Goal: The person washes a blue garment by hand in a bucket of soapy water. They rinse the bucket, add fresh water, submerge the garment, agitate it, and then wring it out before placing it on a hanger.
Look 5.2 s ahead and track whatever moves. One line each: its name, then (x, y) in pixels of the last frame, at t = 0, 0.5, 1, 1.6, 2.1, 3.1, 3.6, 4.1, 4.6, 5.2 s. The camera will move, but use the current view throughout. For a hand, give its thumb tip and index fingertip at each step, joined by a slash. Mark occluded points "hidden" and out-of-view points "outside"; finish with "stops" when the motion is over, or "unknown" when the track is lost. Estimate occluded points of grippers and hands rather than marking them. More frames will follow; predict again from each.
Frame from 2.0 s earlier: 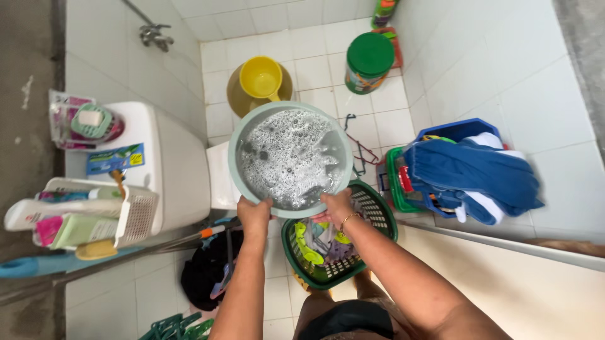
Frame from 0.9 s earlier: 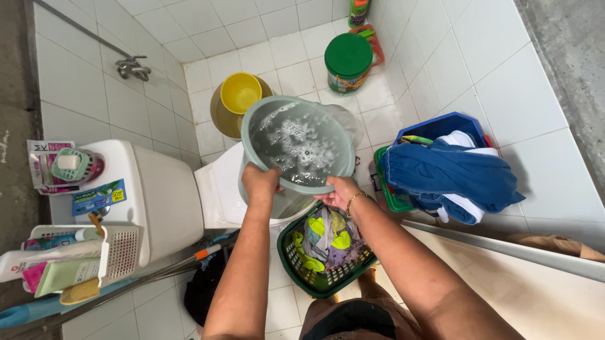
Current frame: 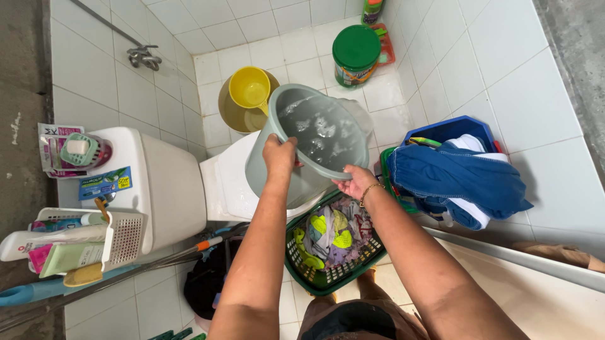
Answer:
grey-green plastic bucket: (308, 144) (310, 142) (310, 139) (312, 138) (312, 137) (300, 136) (307, 127) (307, 124) (309, 126) (313, 107)
left hand: (294, 137)/(290, 142) (305, 128)/(298, 136) (313, 123)/(306, 129) (321, 116)/(311, 124) (321, 119)/(311, 125) (281, 120)/(277, 132) (299, 167)/(292, 177) (299, 196)/(296, 202) (293, 223)/(290, 227) (287, 238)/(284, 243)
right hand: (344, 168)/(340, 170) (350, 165)/(344, 167) (357, 162)/(353, 166) (363, 156)/(355, 162) (359, 153)/(363, 159) (311, 162)/(321, 158) (337, 131)/(344, 125) (342, 115)/(349, 112) (347, 104)/(350, 117) (360, 100)/(360, 107)

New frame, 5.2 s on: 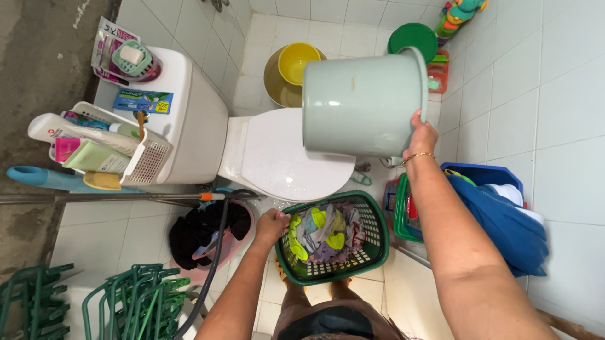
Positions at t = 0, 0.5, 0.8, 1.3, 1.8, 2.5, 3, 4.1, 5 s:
grey-green plastic bucket: (364, 104) (383, 70) (380, 66) (288, 117) (249, 130) (251, 144) (251, 144) (251, 144) (269, 143)
dark grey hose: (216, 255) (216, 255) (216, 255) (222, 237) (228, 221) (233, 218) (234, 250) (218, 244) (215, 244)
left hand: (289, 216)/(285, 220) (285, 220)/(280, 224) (285, 220)/(280, 225) (229, 220)/(227, 218) (234, 233)/(222, 233) (234, 226)/(229, 224) (225, 282)/(224, 263) (216, 173)/(230, 169) (228, 160)/(243, 161)
right hand: (416, 113)/(411, 120) (449, 96)/(433, 91) (445, 90)/(427, 90) (310, 153)/(307, 145) (279, 181)/(272, 181) (277, 220)/(264, 207) (271, 198)/(263, 205) (293, 246)/(277, 237) (292, 183)/(281, 178)

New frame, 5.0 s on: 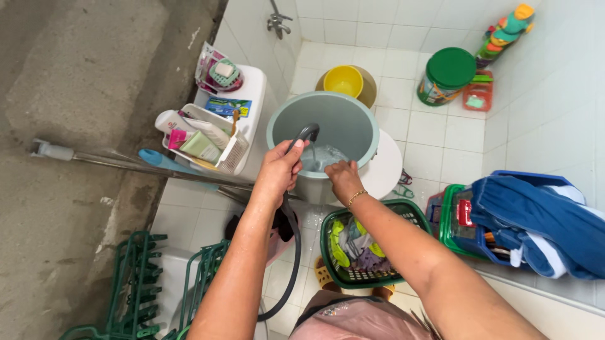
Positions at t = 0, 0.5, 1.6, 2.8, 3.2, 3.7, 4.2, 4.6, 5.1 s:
grey-green plastic bucket: (322, 142) (349, 156) (453, 59) (353, 152) (409, 116) (495, 68) (381, 96) (317, 147) (307, 159)
dark grey hose: (288, 206) (317, 192) (313, 175) (301, 194) (296, 182) (288, 190) (270, 196) (259, 202) (273, 202)
left hand: (299, 141)/(309, 146) (337, 128)/(346, 132) (310, 102)/(324, 95) (310, 125)/(321, 122) (296, 115)/(306, 103) (282, 123)/(292, 113) (257, 123)/(265, 113) (262, 115)/(266, 111) (289, 135)/(284, 119)
right hand: (339, 181)/(329, 176) (355, 169)/(359, 160) (479, 85)/(499, 71) (365, 181)/(365, 169) (475, 109)/(466, 113) (586, 89)/(557, 80) (409, 108)/(430, 93) (339, 189)/(332, 186) (319, 218)/(304, 195)

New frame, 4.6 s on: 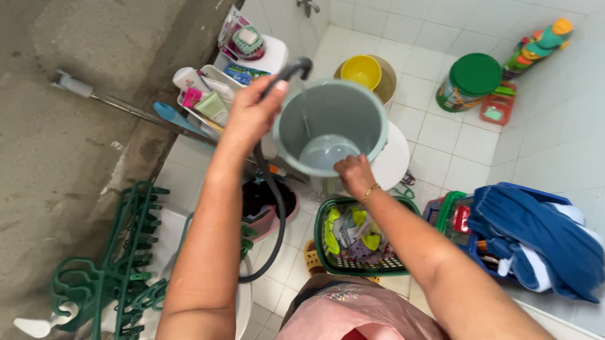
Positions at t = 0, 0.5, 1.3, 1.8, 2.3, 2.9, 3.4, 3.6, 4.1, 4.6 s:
grey-green plastic bucket: (331, 130) (319, 141) (310, 145) stops
dark grey hose: (267, 172) (279, 177) (277, 187) (257, 178) (279, 185) stops
left hand: (283, 86)/(288, 82) (305, 112)/(303, 95) (288, 136)/(276, 118) (264, 187)/(260, 181) (282, 195)/(266, 185) (306, 226)/(306, 207) (295, 238)/(293, 223) (304, 237)/(305, 224) (364, 234)/(369, 225) (362, 234)/(366, 225)
right hand: (344, 176)/(339, 172) (320, 201)/(310, 176) (280, 174)/(280, 175) (296, 135)/(293, 131) (318, 203)/(317, 196) (348, 207)/(363, 192) (333, 193)/(344, 187) (352, 199)/(362, 184) (518, 257)/(584, 258) (566, 259)/outside

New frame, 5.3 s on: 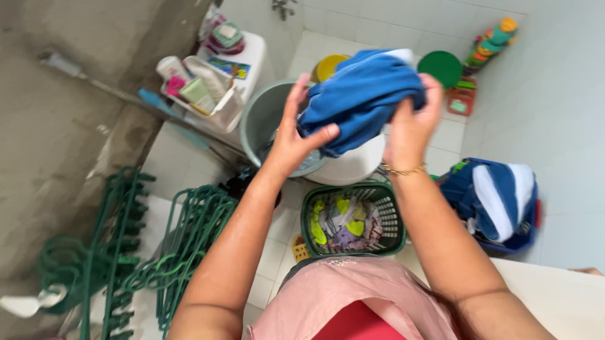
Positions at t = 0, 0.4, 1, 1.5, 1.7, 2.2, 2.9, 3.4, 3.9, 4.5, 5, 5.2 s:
blue garment with white trim: (361, 99) (308, 131) (304, 148) (304, 148) (304, 148) (304, 148) hidden hidden hidden hidden hidden hidden
blue garment with wide white bands: (493, 198) (493, 198) (499, 186) (510, 200) (507, 168) (352, 109) (292, 141) (292, 141) (292, 141) (292, 141) hidden hidden
plain blue garment: hidden hidden hidden hidden hidden (483, 189) (483, 189) (481, 186) (497, 180) (345, 102) (288, 145) (288, 145)
left hand: (335, 132)/(303, 79) (302, 125)/(291, 103) (321, 172)/(320, 165) (308, 185)/(308, 179) (308, 188)/(308, 183) (313, 204)/(313, 198) (303, 214)/(303, 208) (312, 220)/(312, 214) (310, 225)/(308, 219) (298, 239)/(296, 232) (294, 248)/(293, 243) (293, 244)/(292, 238)
right hand: (403, 83)/(416, 74) (348, 135)/(350, 120) (470, 194)/(540, 193) (520, 200)/(558, 206) (510, 183)/(546, 181) (370, 108)/(389, 96) (464, 205)/(503, 191) (481, 202)/(503, 197) (505, 194)/(537, 189) (374, 97)/(395, 80) (337, 192)/(335, 185) (354, 216)/(351, 208)

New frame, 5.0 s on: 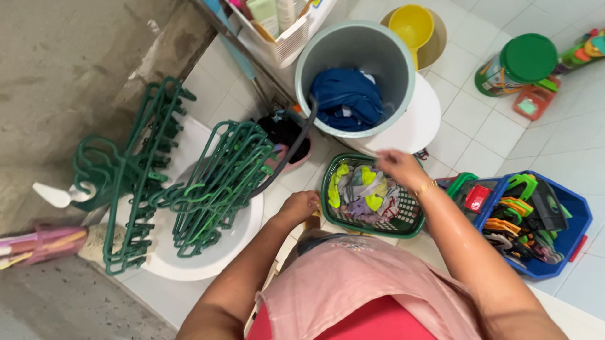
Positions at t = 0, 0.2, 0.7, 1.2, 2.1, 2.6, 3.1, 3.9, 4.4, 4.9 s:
left hand: (317, 207)/(316, 201) (317, 202)/(316, 197) (328, 186)/(328, 179) (338, 193)/(338, 186) (352, 198)/(353, 190) (363, 201)/(366, 192) (357, 178)/(356, 169) (389, 97)/(390, 78) (361, 121)/(358, 114) (384, 131)/(382, 124)
right hand: (380, 165)/(378, 156) (388, 194)/(386, 185) (384, 204)/(382, 194) (415, 198)/(414, 188) (435, 196)/(433, 170) outside unknown

